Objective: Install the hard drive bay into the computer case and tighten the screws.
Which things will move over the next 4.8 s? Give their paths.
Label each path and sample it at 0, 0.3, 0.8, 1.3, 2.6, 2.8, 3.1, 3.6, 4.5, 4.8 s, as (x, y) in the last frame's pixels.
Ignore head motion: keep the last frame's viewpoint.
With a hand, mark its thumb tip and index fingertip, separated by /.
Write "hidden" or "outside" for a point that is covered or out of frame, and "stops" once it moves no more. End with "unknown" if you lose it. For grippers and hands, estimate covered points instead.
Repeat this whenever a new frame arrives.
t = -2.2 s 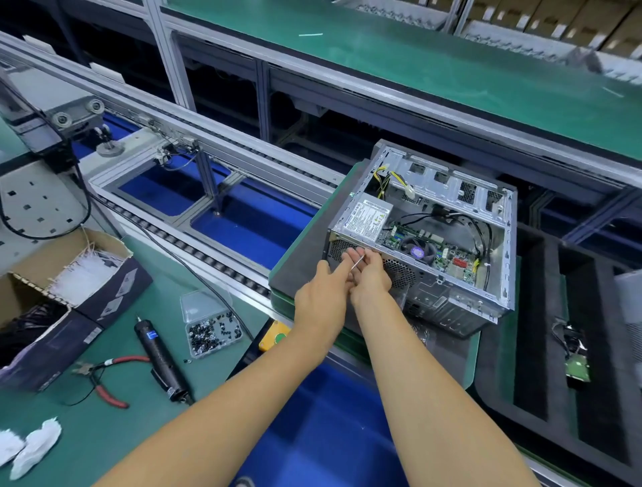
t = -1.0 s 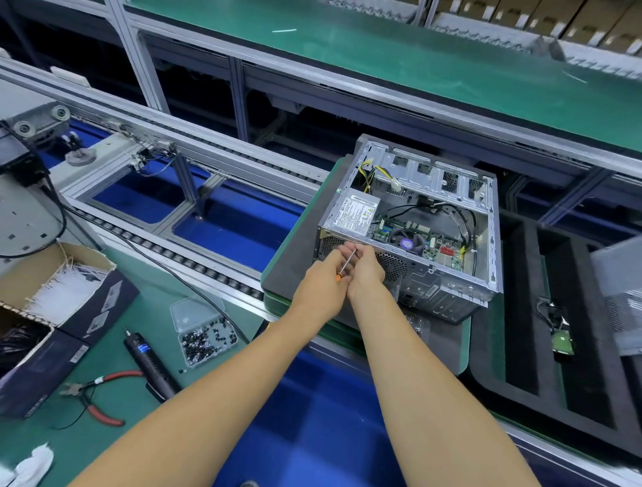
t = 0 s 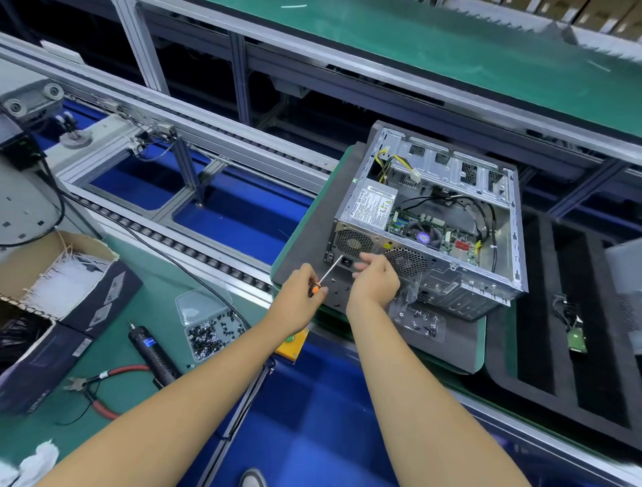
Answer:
orange and black screwdriver: (319, 284) (303, 280) (314, 262) hidden (315, 251) (319, 249) (329, 247) (342, 255) (369, 289) (365, 286)
left hand: (326, 287)/(315, 286) (304, 284)/(298, 281) (313, 259)/(312, 257) (330, 277)/(330, 267) (305, 254)/(311, 257) (309, 252)/(317, 253) (304, 212)/(304, 213) (341, 219)/(350, 221) (377, 252)/(384, 261) (375, 247)/(378, 250)
right hand: (376, 264)/(360, 256) (362, 277)/(351, 278) (365, 289)/(351, 290) (362, 284)/(360, 285) (314, 254)/(296, 243) (313, 241)/(292, 228) (323, 242)/(296, 257) (340, 251)/(323, 266) (370, 272)/(360, 285) (368, 264)/(354, 274)

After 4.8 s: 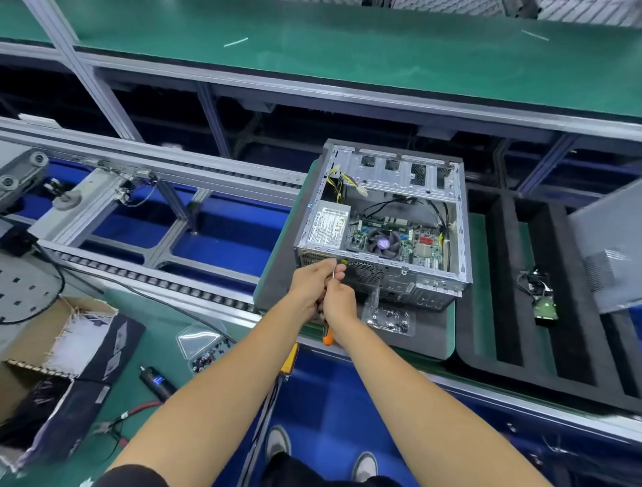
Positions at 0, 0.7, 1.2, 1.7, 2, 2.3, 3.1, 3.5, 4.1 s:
orange and black screwdriver: (331, 301) (328, 300) (324, 300) (325, 300) (323, 295) (318, 293) (325, 299) (326, 306) (326, 293)
left hand: (335, 264)/(340, 265) (336, 262)/(342, 266) (327, 261)/(331, 274) (319, 299)/(336, 321) (324, 309)/(318, 316) (326, 306)/(314, 306) (323, 302)/(337, 309) (328, 301)/(331, 308) (331, 297)/(321, 306)
right hand: (332, 281)/(319, 292) (331, 281)/(317, 292) (328, 279)/(315, 293) (322, 282)/(316, 292) (322, 277)/(310, 288) (321, 274)/(311, 287) (325, 271)/(313, 284) (337, 256)/(337, 278) (328, 216)/(335, 203)

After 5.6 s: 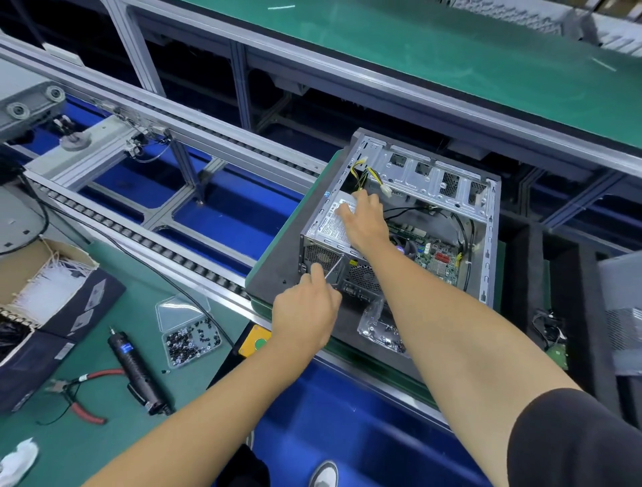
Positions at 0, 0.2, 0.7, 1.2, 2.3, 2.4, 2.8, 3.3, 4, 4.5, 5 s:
orange and black screwdriver: (324, 280) (324, 293) (328, 280) (328, 293) (327, 286) (333, 274) (329, 280) (331, 276) (345, 280) (419, 236) (408, 240)
clear plastic screw tray: (381, 330) (381, 330) (381, 330) (381, 330) (381, 330) (381, 330) (381, 330) (381, 330) (381, 330) (414, 346) (391, 339)
left hand: (319, 294)/(316, 289) (332, 286)/(334, 293) (326, 293)/(318, 280) (333, 286)/(340, 286) (329, 282)/(324, 286) (324, 286)/(323, 286) (325, 279)/(332, 284) (327, 274)/(322, 283) (350, 285)/(349, 288) (406, 348)/(412, 338) (361, 338)/(381, 321)
right hand: (341, 207)/(353, 196) (343, 207)/(352, 197) (342, 207)/(352, 196) (345, 204)/(352, 195) (343, 205)/(352, 195) (343, 206)/(352, 196) (343, 206)/(352, 196) (343, 207)/(352, 197) (351, 252)/(347, 247) (427, 257)/(434, 264) (416, 256)/(426, 266)

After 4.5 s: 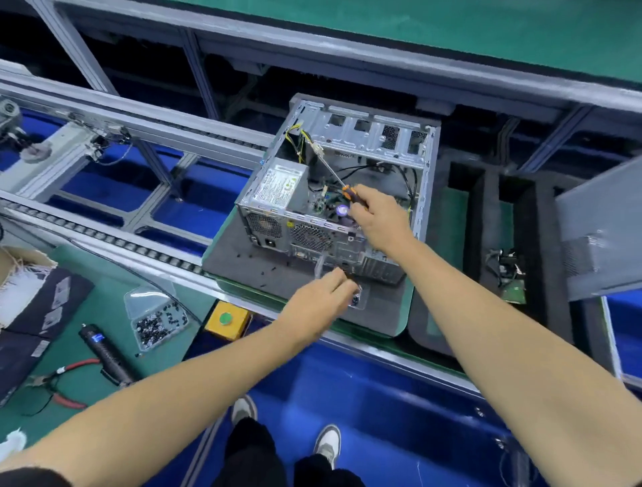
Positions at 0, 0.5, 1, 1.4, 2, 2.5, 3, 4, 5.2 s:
clear plastic screw tray: (353, 295) (341, 295) (338, 296) (341, 297) (343, 300) (333, 291) stops
left hand: (348, 298)/(349, 287) (312, 297)/(331, 279) (324, 296)/(335, 286) (318, 297)/(334, 290) (303, 301)/(345, 287) (232, 293)/(261, 275) (243, 269)/(254, 261) (267, 270)/(263, 270) (299, 287)/(304, 288)
right hand: (354, 208)/(362, 214) (349, 210)/(357, 217) (349, 209)/(357, 217) (350, 209)/(358, 217) (348, 208)/(357, 218) stops

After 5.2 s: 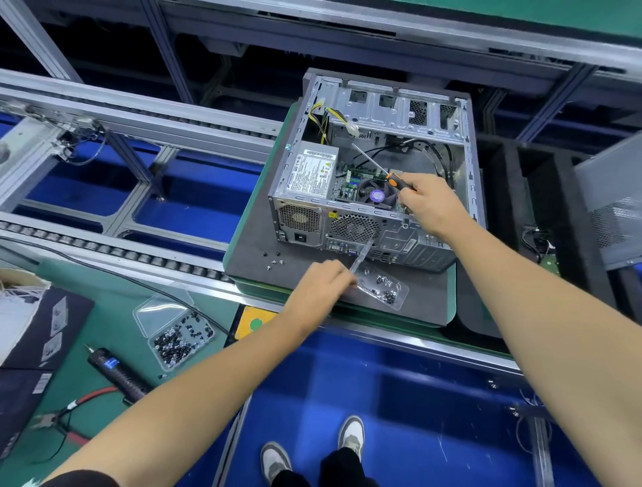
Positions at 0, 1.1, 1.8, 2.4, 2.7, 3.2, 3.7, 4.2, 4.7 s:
orange and black screwdriver: (390, 177) (390, 178) (264, 218) (254, 272) (276, 286) (290, 289) (286, 269) (286, 263) (282, 255)
small silver screw: hidden hidden (232, 227) (231, 231) (261, 246) (277, 248) (278, 228) (280, 219) (281, 212)
left hand: (342, 284)/(348, 284) (278, 267)/(255, 260) (227, 225)/(230, 221) (224, 226)/(228, 222) (261, 239)/(261, 235) (277, 245)/(274, 246) (276, 222)/(280, 224) (281, 217)/(285, 219) (282, 208)/(286, 210)
right hand: (405, 193)/(399, 201) (403, 194)/(396, 202) (276, 245)/(281, 237) (262, 288)/(263, 296) (281, 303)/(282, 310) (294, 307)/(296, 313) (291, 286)/(293, 294) (291, 282)/(291, 291) (280, 274)/(280, 280)

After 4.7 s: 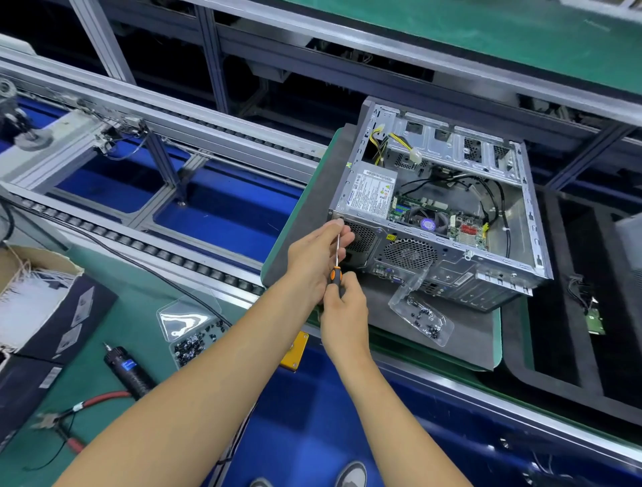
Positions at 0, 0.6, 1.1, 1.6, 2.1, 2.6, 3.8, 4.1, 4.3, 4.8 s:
orange and black screwdriver: (337, 271) (313, 286) (314, 294) (328, 270) (326, 266) (324, 263) (320, 261) (315, 264) (315, 263) (321, 260)
small silver screw: (339, 227) (320, 242) (320, 253) (339, 227) (339, 225) (341, 220) stops
left hand: (342, 223)/(344, 226) (320, 237)/(324, 243) (321, 249)/(325, 255) (341, 220)/(345, 229) (341, 217)/(345, 228) (332, 239)/(345, 247) (336, 232)/(339, 240) (303, 245)/(287, 269) (303, 240)/(311, 286) (316, 255)/(320, 284)
right hand: (332, 291)/(334, 297) (308, 310)/(307, 314) (309, 314)/(307, 319) (322, 289)/(319, 291) (322, 283)/(315, 285) (309, 279)/(305, 279) (313, 265)/(306, 274) (309, 267)/(302, 276) (314, 256)/(305, 269) (358, 171)/(369, 166)

